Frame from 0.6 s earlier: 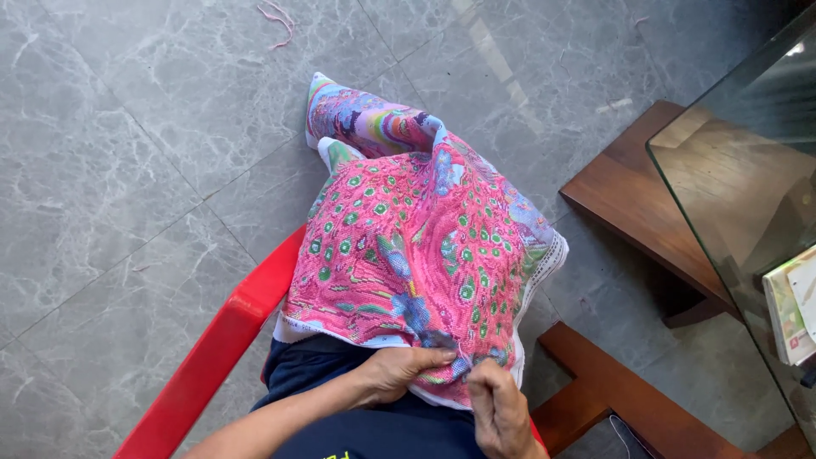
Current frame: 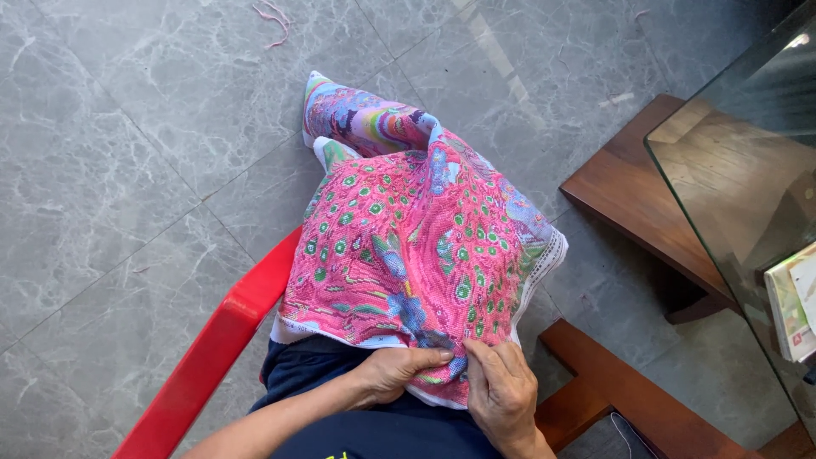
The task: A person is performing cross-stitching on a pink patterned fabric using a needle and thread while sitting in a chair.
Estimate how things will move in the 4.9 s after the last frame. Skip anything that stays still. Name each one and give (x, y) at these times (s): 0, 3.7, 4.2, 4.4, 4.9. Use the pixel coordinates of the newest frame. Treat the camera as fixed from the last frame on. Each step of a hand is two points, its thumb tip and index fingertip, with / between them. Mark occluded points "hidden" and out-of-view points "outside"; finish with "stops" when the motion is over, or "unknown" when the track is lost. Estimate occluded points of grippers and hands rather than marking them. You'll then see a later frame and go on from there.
left hand: (452, 356)/(461, 351) (452, 326)/(462, 323) (450, 327)/(459, 321) (449, 321)/(456, 311) (451, 323)/(460, 319)

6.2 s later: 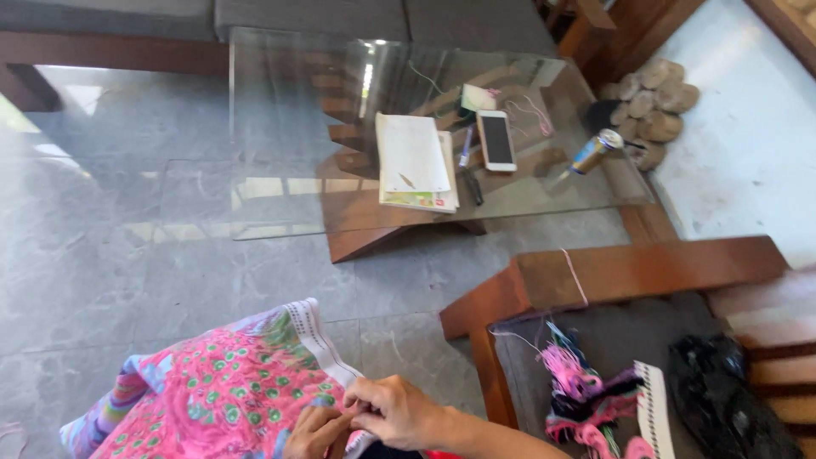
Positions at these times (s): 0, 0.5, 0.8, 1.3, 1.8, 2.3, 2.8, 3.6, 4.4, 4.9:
small metal needle threader: (408, 181) (408, 181) (468, 175) outside outside outside outside outside outside outside
sewing needle: hidden hidden hidden hidden (321, 457) outside outside outside outside hidden
left hand: (353, 421)/(358, 410) (360, 415)/(357, 405) (355, 409)/(351, 399) (344, 425)/(340, 413) (318, 458)/(318, 455) outside stops
right hand: (356, 415)/(353, 403) (473, 176)/(477, 175) (471, 177)/(477, 179) (351, 421)/(342, 420) outside/(330, 434) (340, 457)/outside (343, 457)/outside outside outside outside

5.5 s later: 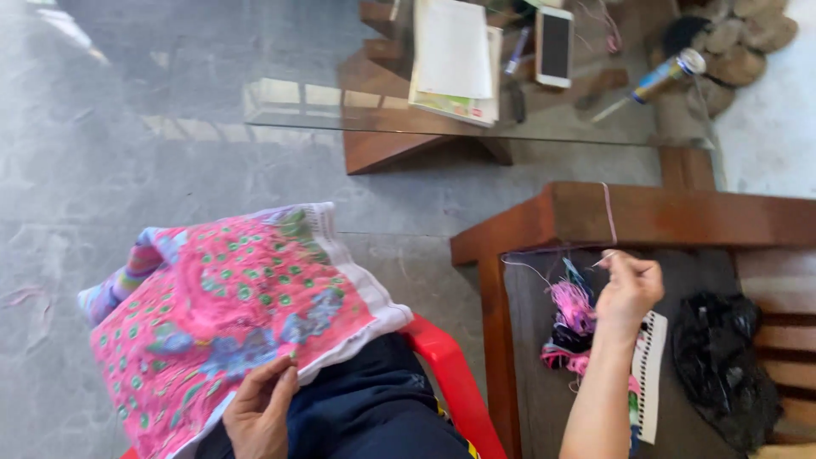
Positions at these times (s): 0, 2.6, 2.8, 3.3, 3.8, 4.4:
pink embroidery thread strand: (597, 264) (317, 285) (322, 262) (375, 277) (308, 353) (305, 358)
small metal needle threader: (600, 263) hidden hidden (483, 224) (339, 354) (331, 362)
sewing needle: hidden (6, 437) (124, 357) (263, 323) (309, 371) (308, 373)
left hand: (294, 371)/(285, 359) outside/(20, 444) (117, 369)/(122, 359) (256, 334)/(262, 319) (314, 379)/(316, 330) (312, 381)/(315, 329)
right hand: (610, 256)/(622, 266) (534, 196)/(537, 197) (448, 201)/(446, 193) (490, 221)/(495, 223) (348, 344)/(352, 343) (331, 355)/(337, 358)

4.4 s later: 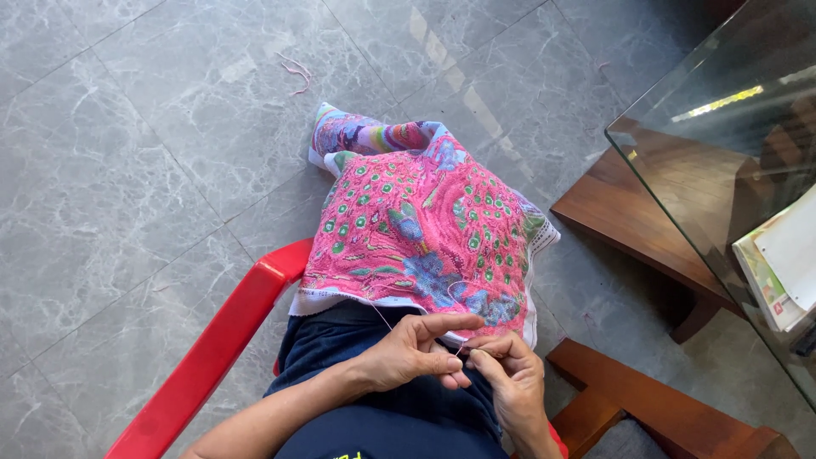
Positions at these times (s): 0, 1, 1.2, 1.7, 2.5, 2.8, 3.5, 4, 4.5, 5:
sewing needle: (456, 356) (470, 344) hidden hidden hidden hidden hidden hidden hidden hidden
left hand: (462, 368)/(482, 323) (471, 352)/(484, 331) (472, 345)/(484, 333) (478, 349)/(475, 334) (468, 339)/(469, 333) (469, 339)/(470, 339) (469, 348)/(472, 342) stops
right hand: (475, 353)/(479, 361) (476, 358)/(478, 362) (475, 357)/(477, 358) (471, 356)/(477, 357) (473, 350)/(475, 341) (475, 346)/(475, 339) (474, 350)/(472, 342) stops

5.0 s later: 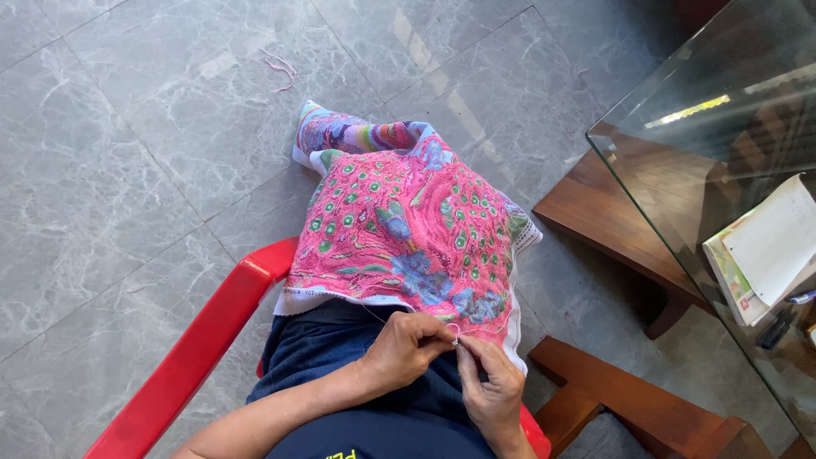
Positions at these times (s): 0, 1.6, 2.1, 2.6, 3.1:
pink embroidery thread strand: (455, 330) (509, 379) (545, 361) (572, 333) hidden
sewing needle: hidden (466, 297) (487, 249) hidden hidden
left hand: (454, 345)/(457, 340) (463, 303)/(463, 304) (483, 253)/(486, 256) (380, 113)/(393, 114) (275, 82)/(276, 83)

